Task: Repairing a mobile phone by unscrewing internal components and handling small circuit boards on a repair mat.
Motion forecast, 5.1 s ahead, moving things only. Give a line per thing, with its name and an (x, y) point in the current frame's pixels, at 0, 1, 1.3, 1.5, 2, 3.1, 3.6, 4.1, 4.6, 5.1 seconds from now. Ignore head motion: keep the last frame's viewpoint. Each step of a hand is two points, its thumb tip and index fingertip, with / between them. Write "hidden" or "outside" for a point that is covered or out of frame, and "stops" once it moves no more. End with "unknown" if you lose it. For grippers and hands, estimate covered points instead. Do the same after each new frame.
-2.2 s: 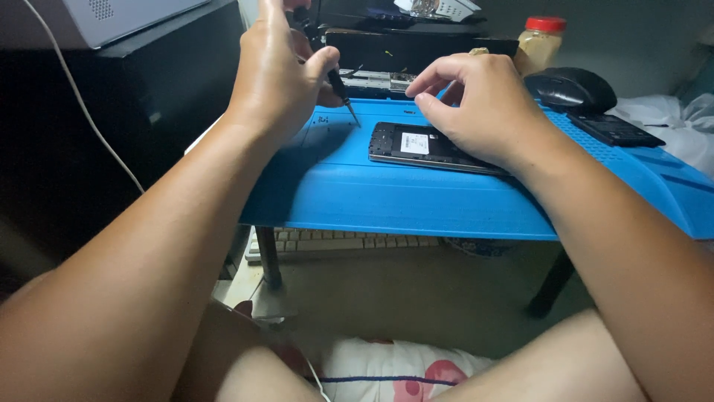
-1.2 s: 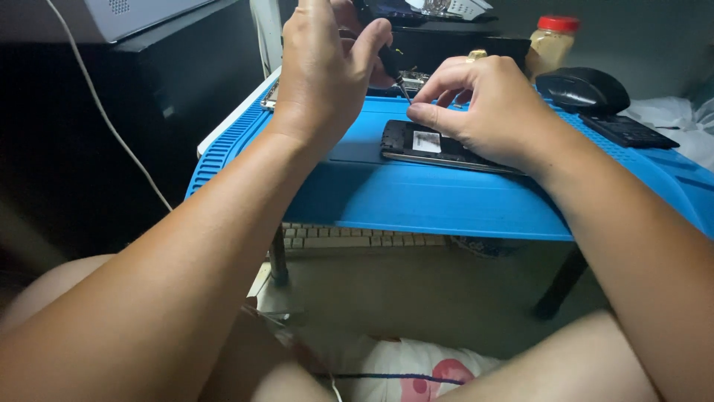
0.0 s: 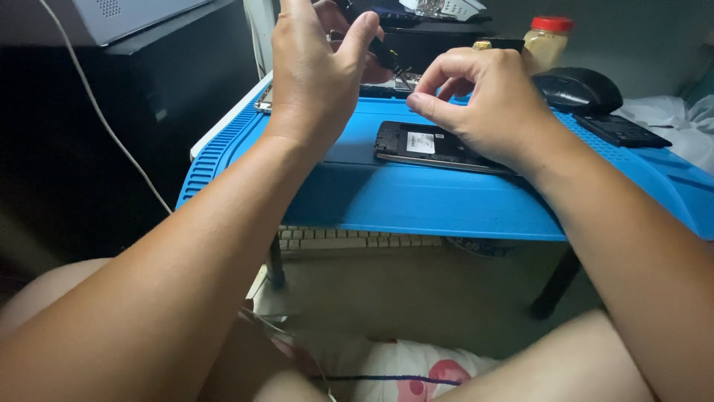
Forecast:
black precision screwdriver: (377, 47) (370, 62) (371, 74) (373, 77) (376, 79) (383, 74) (383, 74) (385, 77) (382, 73) (301, 48)
left hand: (373, 14)/(349, 6) (380, 21)/(351, 17) (386, 19)/(359, 24) (389, 24)/(363, 20) (392, 32)/(363, 45) (393, 37)/outside (391, 37)/outside (401, 45)/outside (397, 50)/outside (302, 17)/(284, 15)
right hand: (410, 103)/(419, 105) (424, 110)/(408, 114) (435, 111)/(409, 121) (432, 112)/(409, 121) (429, 111)/(409, 121) (428, 110)/(408, 121) (425, 110)/(407, 121) (425, 111)/(407, 121) (426, 110)/(407, 122) (463, 103)/(414, 118)

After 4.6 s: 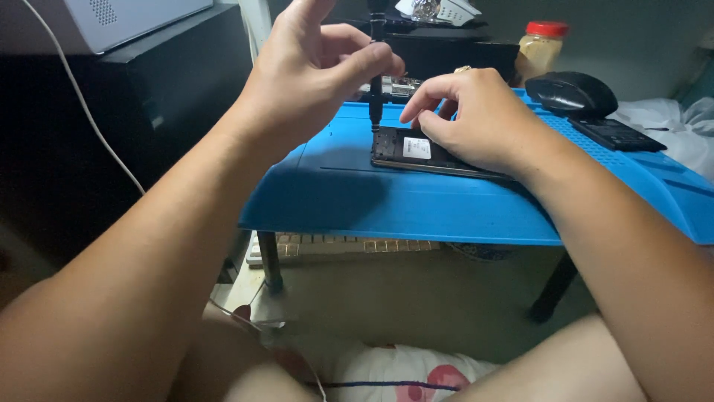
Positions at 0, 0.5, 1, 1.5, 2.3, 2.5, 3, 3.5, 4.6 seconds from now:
black precision screwdriver: (377, 80) (296, 55) (299, 61) (352, 61) (354, 61) stops
left hand: (391, 57)/outside (297, 24)/(280, 23) (299, 39)/(283, 5) (350, 36)/(320, 6) (353, 37)/(324, 6) (355, 38)/(326, 5) (356, 37)/(330, 3) (359, 35)/(329, 4) (356, 33)/(323, 16)
right hand: (422, 116)/(403, 127) (458, 109)/(410, 124) (431, 99)/(409, 111) (400, 124)/(402, 120) (403, 120)/(410, 123) (403, 122)/(410, 123) (409, 121)/(413, 123) (411, 120)/(415, 125) (409, 116)/(415, 119)

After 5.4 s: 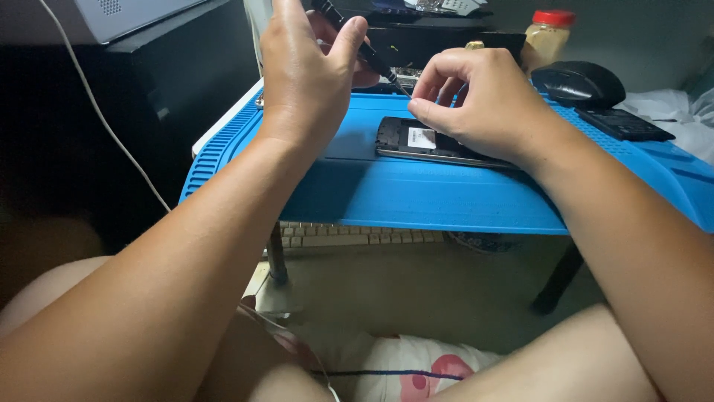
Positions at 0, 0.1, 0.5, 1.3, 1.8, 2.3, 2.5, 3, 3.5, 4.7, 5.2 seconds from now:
black precision screwdriver: (364, 49) (364, 49) (363, 56) (381, 47) (382, 45) (383, 44) (385, 38) (386, 46) (389, 41) (393, 37) (394, 38)
left hand: (362, 19)/(336, 16) (363, 19)/(336, 19) (371, 16)/(354, 21) (393, 35)/outside (392, 27)/outside (394, 29)/outside (390, 29)/outside (391, 34)/outside (387, 37)/outside (404, 37)/outside (404, 42)/outside
right hand: (412, 107)/(418, 110) (411, 109)/(417, 111) (412, 121)/(408, 119) (414, 121)/(405, 121) (419, 119)/(404, 121) (418, 118)/(406, 120) (418, 119)/(405, 121) (416, 121)/(411, 119) (422, 120)/(413, 120) (412, 99)/(409, 107) unknown

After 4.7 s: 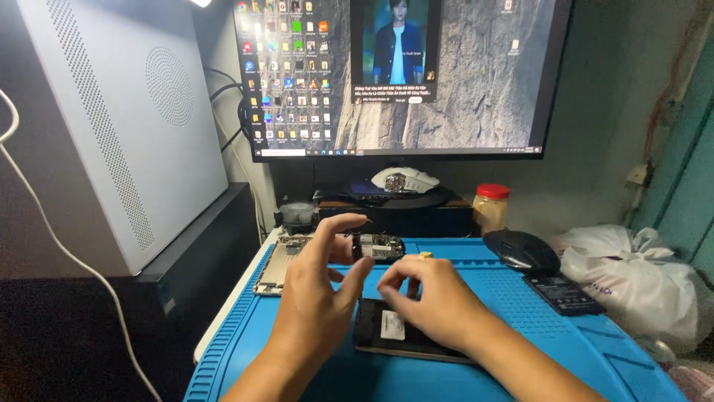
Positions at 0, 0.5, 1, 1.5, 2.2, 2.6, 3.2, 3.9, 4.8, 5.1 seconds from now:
black precision screwdriver: (358, 262) (361, 255) (319, 255) (266, 260) (265, 262) (311, 281) (318, 285) (322, 280) (333, 270) (339, 271)
black phone with white label: (415, 334) (415, 334) (415, 334) (415, 334) (415, 334) (415, 334) (415, 334) (415, 334) (430, 333) (430, 333)
left hand: (367, 261)/(367, 224) (368, 258)/(369, 220) (333, 259)/(300, 204) (282, 263)/(253, 241) (281, 258)/(249, 241) (318, 273)/(286, 260) (328, 277)/(295, 259) (332, 277)/(305, 245) (340, 273)/(326, 222) (345, 276)/(337, 224)

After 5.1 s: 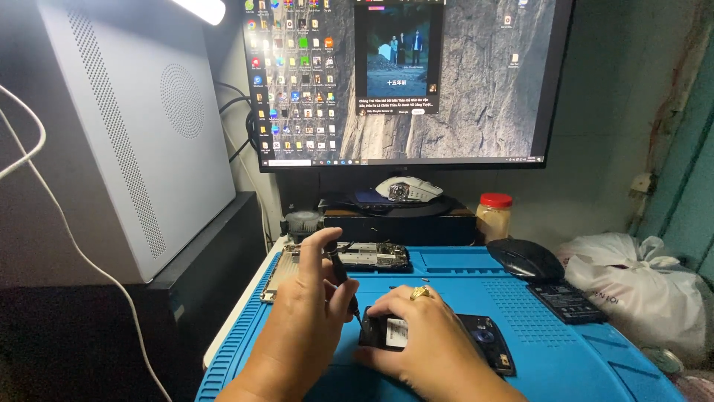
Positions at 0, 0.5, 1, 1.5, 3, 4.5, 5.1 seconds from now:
black precision screwdriver: (343, 279) (358, 279) (362, 282) (358, 286) (357, 291) (287, 271) (337, 283)
left hand: (349, 284)/(341, 233) (374, 279)/(361, 261) (360, 276)/(375, 269) (354, 266)/(375, 273) (350, 272)/(383, 264) (288, 263)/(293, 245) (326, 263)/(334, 244)
right hand: (353, 352)/(364, 317) (355, 357)/(368, 315) (358, 318)/(393, 320) (349, 352)/(378, 322) (355, 355)/(366, 316) (393, 307)/(384, 297) (377, 316)/(377, 311)

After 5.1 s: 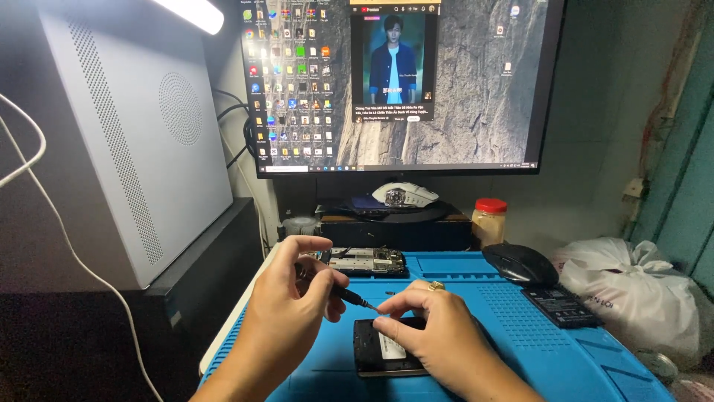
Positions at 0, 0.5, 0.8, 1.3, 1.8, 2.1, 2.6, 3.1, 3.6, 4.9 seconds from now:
left hand: (324, 269)/(332, 250) (328, 267)/(337, 248) (327, 267)/(335, 248) (328, 268)/(337, 248) (327, 268)/(333, 249) (327, 270)/(335, 251) (328, 271)/(336, 253) (319, 269)/(330, 250) (321, 275)/(331, 256) (349, 283)/(330, 242)
right hand: (375, 322)/(375, 316) (378, 321)/(379, 322) (379, 320)/(381, 325) (375, 323)/(381, 325) (377, 321)/(382, 326) (374, 328)/(376, 320) (376, 323)/(382, 328) (377, 327)/(379, 327) (381, 328)/(384, 330) (380, 325)/(385, 320)

